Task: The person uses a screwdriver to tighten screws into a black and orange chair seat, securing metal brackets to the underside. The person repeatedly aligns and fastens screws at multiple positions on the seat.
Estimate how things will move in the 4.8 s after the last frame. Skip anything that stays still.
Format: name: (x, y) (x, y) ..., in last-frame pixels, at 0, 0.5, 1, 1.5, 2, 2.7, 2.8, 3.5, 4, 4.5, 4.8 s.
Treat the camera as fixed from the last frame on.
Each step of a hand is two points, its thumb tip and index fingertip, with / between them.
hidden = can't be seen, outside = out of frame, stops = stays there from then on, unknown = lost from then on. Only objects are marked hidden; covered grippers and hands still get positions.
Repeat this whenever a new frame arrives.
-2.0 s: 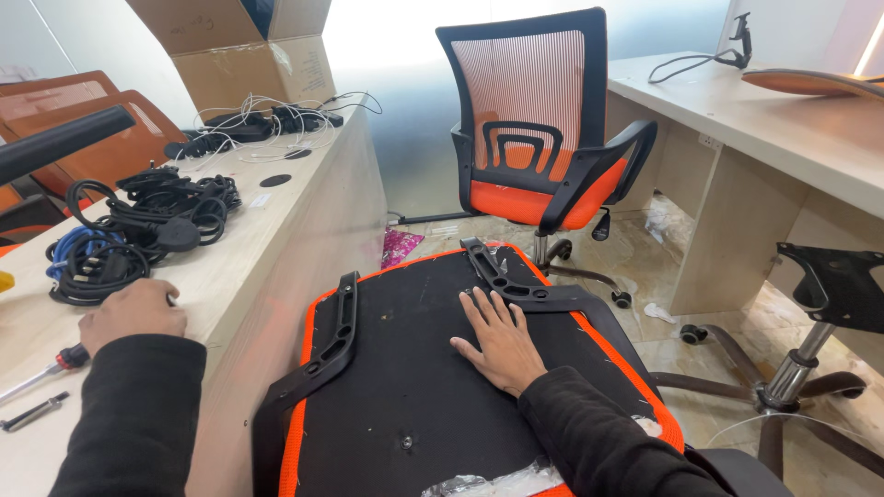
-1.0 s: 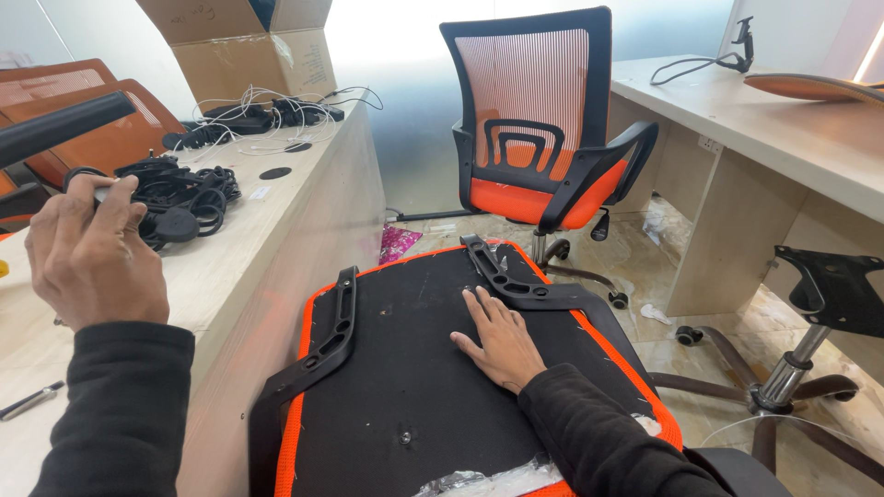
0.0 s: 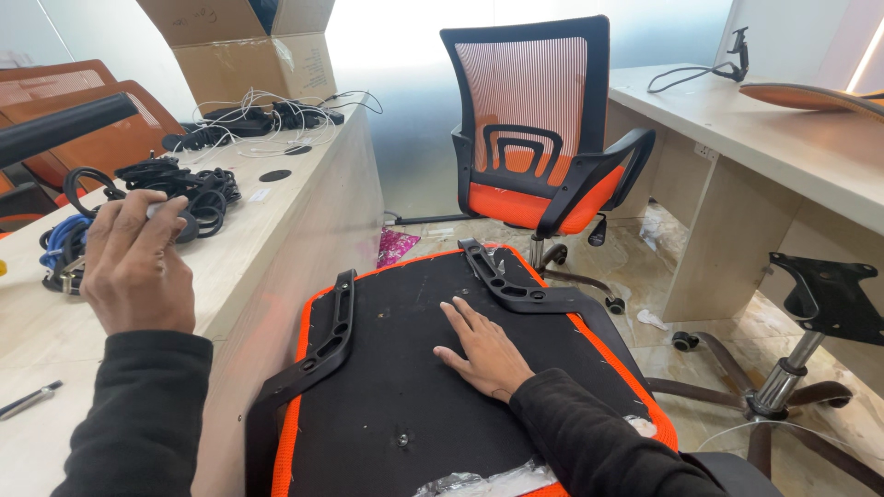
red and black screwdriver: (152, 214) (295, 239) (440, 311) (397, 333) (388, 339) (390, 362) (389, 360) (388, 361) (389, 362) (394, 351) (390, 355)
small silver screw: hidden hidden hidden hidden hidden hidden hidden (39, 375) (76, 362) (129, 264) (129, 260)
short brass-tinted screw: (69, 284) hidden hidden hidden hidden (469, 348) stops
left hand: (169, 228)/(180, 207) (315, 243)/(319, 224) (441, 279)/(432, 253) (347, 297)/(342, 285) (339, 310)/(337, 299) (113, 411)/(89, 401) (85, 420)/(63, 411) (56, 393)/(49, 387) (60, 382)/(58, 372) (128, 284)/(126, 274) (155, 295)/(166, 302)
right hand: (438, 351)/(447, 305) (429, 352)/(443, 300) (435, 346)/(427, 348) (474, 367)/(441, 335) (449, 380)/(417, 349) (417, 380)/(422, 393) stops

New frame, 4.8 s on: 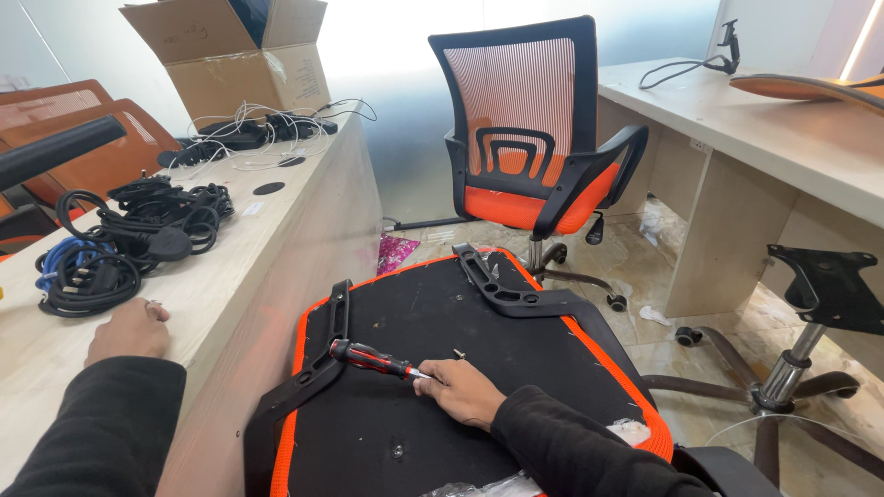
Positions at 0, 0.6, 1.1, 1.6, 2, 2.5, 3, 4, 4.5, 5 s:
red and black screwdriver: (387, 363) (394, 351) (479, 260) (545, 251) (557, 260) (540, 298) (533, 295) (618, 297) (609, 304) (594, 305)
small silver screw: (126, 280) (127, 271) (410, 358) (409, 376) (375, 389) (412, 402) (416, 430) (540, 386) (544, 394) (549, 397)
left hand: (154, 314)/(166, 320) (130, 273)/(124, 273) (413, 367)/(414, 362) (409, 374)/(412, 363) (376, 390)/(387, 379) (412, 413)/(417, 395) (420, 439)/(418, 426) (543, 390)/(547, 373) (544, 398)/(548, 370) (550, 403)/(555, 383)
right hand: (416, 384)/(422, 397) (420, 374)/(424, 389) (481, 297)/(471, 311) (529, 283)/(516, 288) (535, 291)/(520, 293) (505, 323)/(493, 333) (503, 325)/(495, 337) (592, 325)/(580, 336) (584, 340)/(572, 349) (568, 344)/(557, 349)

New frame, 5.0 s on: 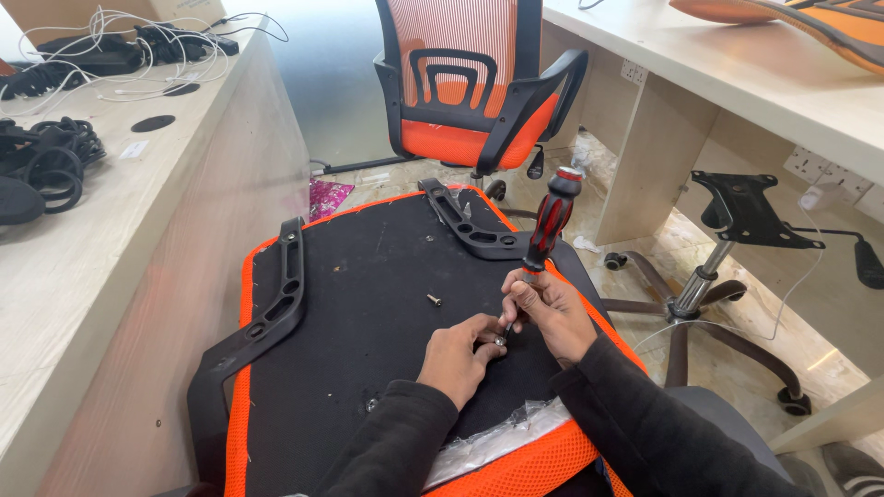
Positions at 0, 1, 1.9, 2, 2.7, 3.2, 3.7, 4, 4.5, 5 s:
red and black screwdriver: (543, 242) (504, 249) (500, 255) (507, 248) (484, 258) (497, 249) (502, 247) (474, 255) (475, 252) (486, 247)
left hand: (502, 346)/(506, 325) (499, 351)/(503, 322) (495, 335)/(498, 324) (495, 331)/(500, 321) (497, 335)/(501, 329) (497, 338)/(500, 331) (491, 336)/(500, 328) stops
right hand: (518, 284)/(506, 291) (494, 307)/(488, 309) (489, 305)/(495, 302) (492, 304)/(486, 303) (490, 306)/(482, 305) (489, 303)/(490, 300) (489, 301)/(481, 302) (484, 308)/(480, 304) (480, 307)/(476, 304) (485, 300)/(482, 298)

